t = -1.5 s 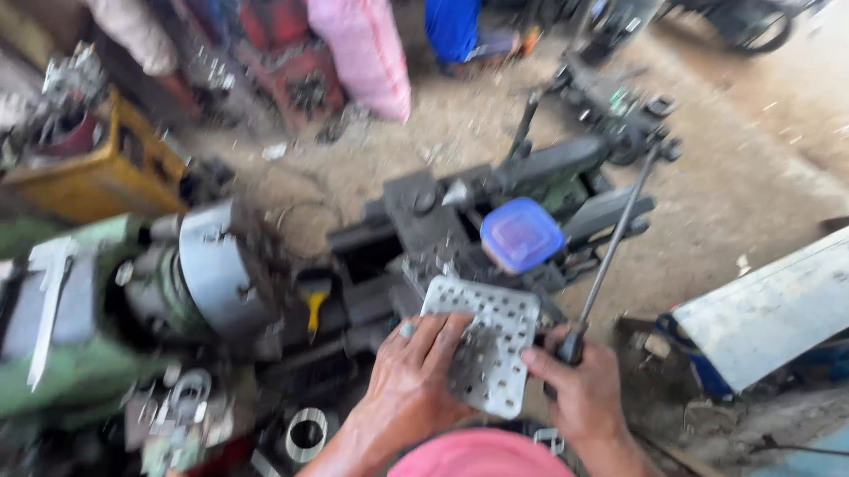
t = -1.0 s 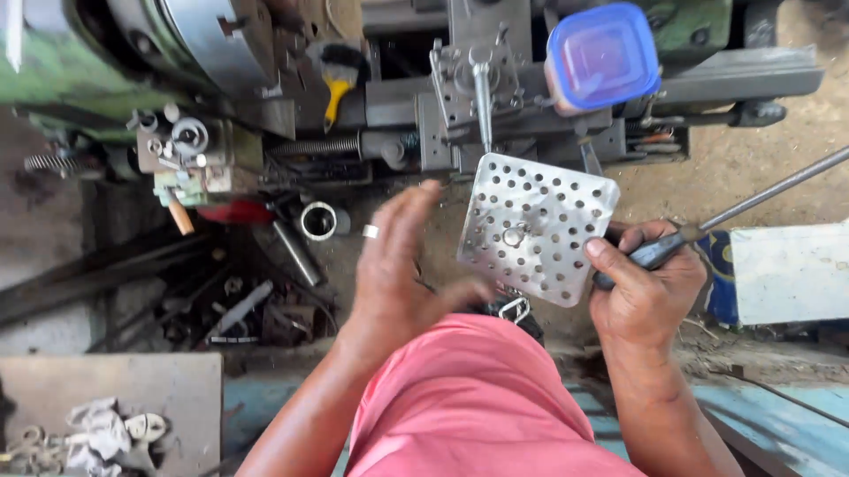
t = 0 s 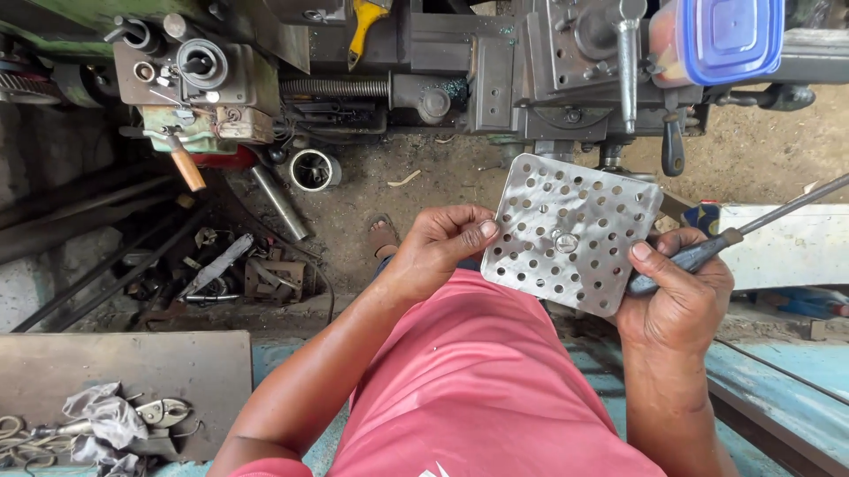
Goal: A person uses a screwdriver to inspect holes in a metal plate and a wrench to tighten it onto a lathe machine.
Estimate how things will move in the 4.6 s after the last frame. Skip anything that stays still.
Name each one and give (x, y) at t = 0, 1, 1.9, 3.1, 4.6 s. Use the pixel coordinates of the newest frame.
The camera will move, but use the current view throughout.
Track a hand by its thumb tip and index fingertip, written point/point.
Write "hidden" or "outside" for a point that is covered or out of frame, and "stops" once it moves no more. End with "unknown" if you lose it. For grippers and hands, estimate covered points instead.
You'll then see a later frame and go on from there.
square perforated metal plate with knob: (570, 235) (417, 198) (257, 172) (307, 154) (530, 238)
long screwdriver-like round file with black and yellow handle: (767, 219) (551, 173) (418, 273) (483, 256) (795, 83)
left hand: (495, 230)/(499, 237) (316, 174)/(446, 147) (120, 204)/(306, 110) (241, 157)/(319, 112) (510, 206)/(498, 201)
right hand: (637, 250)/(665, 254) (549, 275)/(576, 263) (488, 326)/(473, 286) (523, 327)/(525, 281) (587, 221)/(644, 213)

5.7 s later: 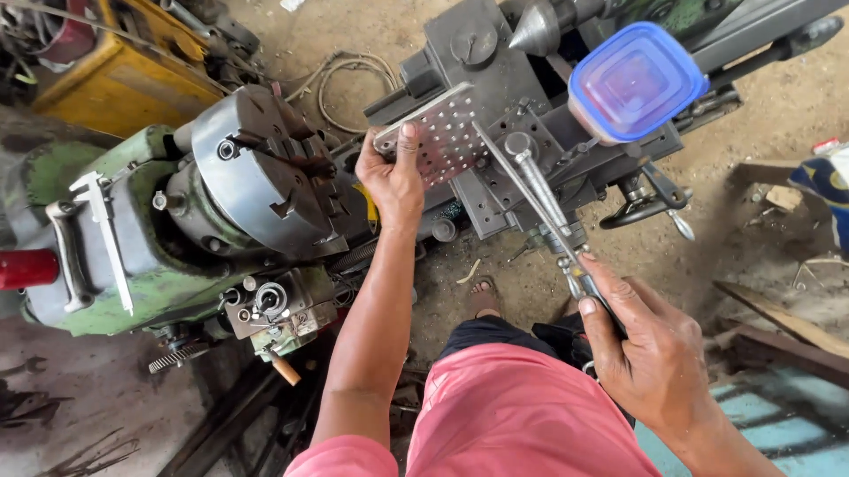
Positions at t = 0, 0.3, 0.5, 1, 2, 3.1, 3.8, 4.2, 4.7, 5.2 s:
square perforated metal plate with knob: (432, 138) (436, 136) (433, 137) (447, 131) (457, 128) (448, 128) (361, 257) (400, 258) (431, 249) (415, 244)
long screwdriver-like round file with black and yellow handle: (547, 223) (520, 218) (512, 217) (526, 214) (488, 134) (490, 143) (618, 202) (561, 165) (649, 167) (619, 150)
left hand: (409, 129)/(408, 137) (415, 135)/(416, 140) (414, 138)/(415, 141) (440, 138)/(430, 136) (450, 122)/(438, 140) (447, 122)/(436, 141) (289, 194)/(351, 194) (310, 193)/(366, 199) (345, 198)/(388, 203) (327, 200)/(364, 203)
right hand: (591, 301)/(586, 254) (562, 293)/(557, 250) (551, 291)/(546, 250) (552, 283)/(547, 233) (526, 196)/(512, 163) (531, 197)/(524, 167) (553, 340)/(569, 320) (471, 333)/(513, 315) (520, 273)/(540, 289) (508, 254)/(516, 225)

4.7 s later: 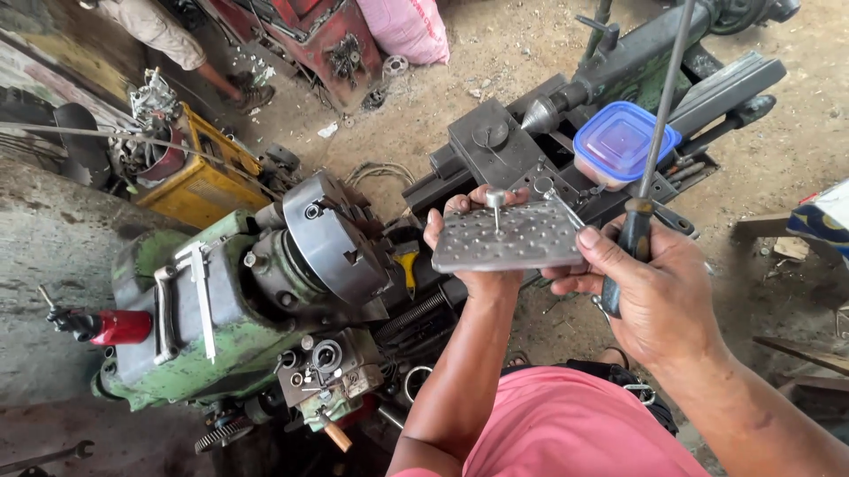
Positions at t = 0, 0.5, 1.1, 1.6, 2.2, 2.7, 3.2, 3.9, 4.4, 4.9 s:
square perforated metal plate with knob: (507, 237) (492, 237) (493, 247) (504, 246) (511, 251) (505, 251) (490, 251) (455, 252) (432, 247) (445, 255)
long screwdriver-like round file with black and yellow handle: (655, 143) (633, 140) (649, 162) (612, 173) (645, 187) (684, 174) (705, 156) (712, 229) hidden hidden
left hand: (434, 213)/(468, 212) (420, 217)/(449, 215) (416, 251)/(489, 197) (440, 255)/(534, 199) (440, 250)/(545, 202) (431, 241)/(540, 199) (424, 243)/(528, 200) (371, 255)/(506, 208) (395, 226)/(452, 191) (397, 250)/(466, 212)
right hand: (581, 238)/(598, 249) (568, 227)/(569, 211) (580, 280)/(608, 273) (586, 264)/(594, 253) (592, 263)/(612, 256) (592, 264)/(610, 265) (618, 237)/(631, 247) (695, 317)/(729, 335) unknown

